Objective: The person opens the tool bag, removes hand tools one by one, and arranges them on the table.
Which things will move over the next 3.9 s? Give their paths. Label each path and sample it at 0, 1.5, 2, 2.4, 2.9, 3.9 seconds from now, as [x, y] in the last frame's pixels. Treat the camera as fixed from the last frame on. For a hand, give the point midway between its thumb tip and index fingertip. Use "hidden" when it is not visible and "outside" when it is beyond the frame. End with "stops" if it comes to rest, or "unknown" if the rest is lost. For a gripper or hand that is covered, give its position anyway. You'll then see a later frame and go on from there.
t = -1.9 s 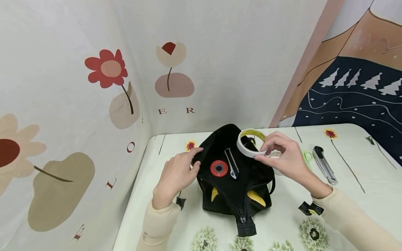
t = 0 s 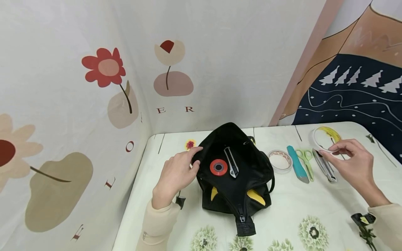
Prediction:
white tape roll with yellow core: [327, 139] [342, 157] stops
right hand: [323, 153] [341, 167] [339, 167] [339, 168] [337, 155] [258, 146]

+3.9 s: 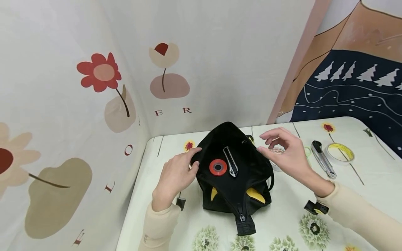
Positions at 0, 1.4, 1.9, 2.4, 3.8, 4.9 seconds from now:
right hand: [256, 145] [213, 151] [211, 159] [211, 162] [210, 169] [212, 165]

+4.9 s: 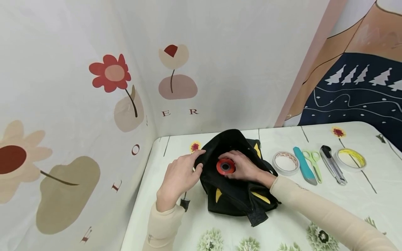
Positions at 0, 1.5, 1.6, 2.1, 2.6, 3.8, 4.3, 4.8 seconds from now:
red tape roll: [225, 167] [240, 156] [242, 156] [264, 149] [283, 147] [325, 144] [344, 143] [357, 145]
right hand: [218, 167] [233, 158] [237, 158] [258, 151] [278, 149] [321, 144] [340, 141] [354, 142]

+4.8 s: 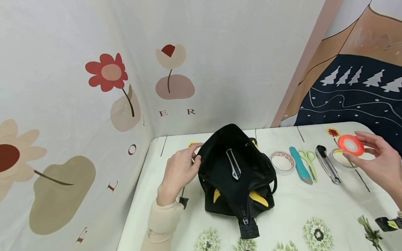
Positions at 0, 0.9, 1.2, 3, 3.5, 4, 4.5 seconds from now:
red tape roll: [351, 145] [367, 151] [371, 152] [368, 160] stops
right hand: [348, 142] [364, 145] [369, 147] [367, 157] [374, 151] [361, 143] [338, 140]

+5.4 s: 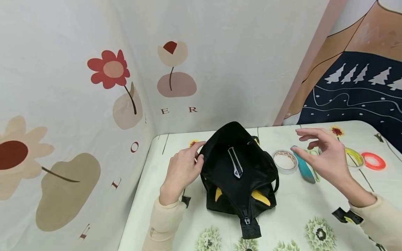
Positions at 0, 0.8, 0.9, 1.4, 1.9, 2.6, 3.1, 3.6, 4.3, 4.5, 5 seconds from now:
right hand: [291, 142] [256, 150] [252, 150] [237, 152] [228, 157] stops

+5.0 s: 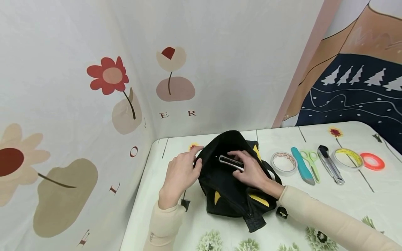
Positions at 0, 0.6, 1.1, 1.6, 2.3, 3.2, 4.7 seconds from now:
silver utility knife with black grip: [232, 162] [233, 162] [237, 162] [250, 154] [276, 147] [310, 142] [369, 144]
right hand: [227, 163] [230, 163] [235, 163] [249, 157] [274, 149] [308, 143] [369, 146]

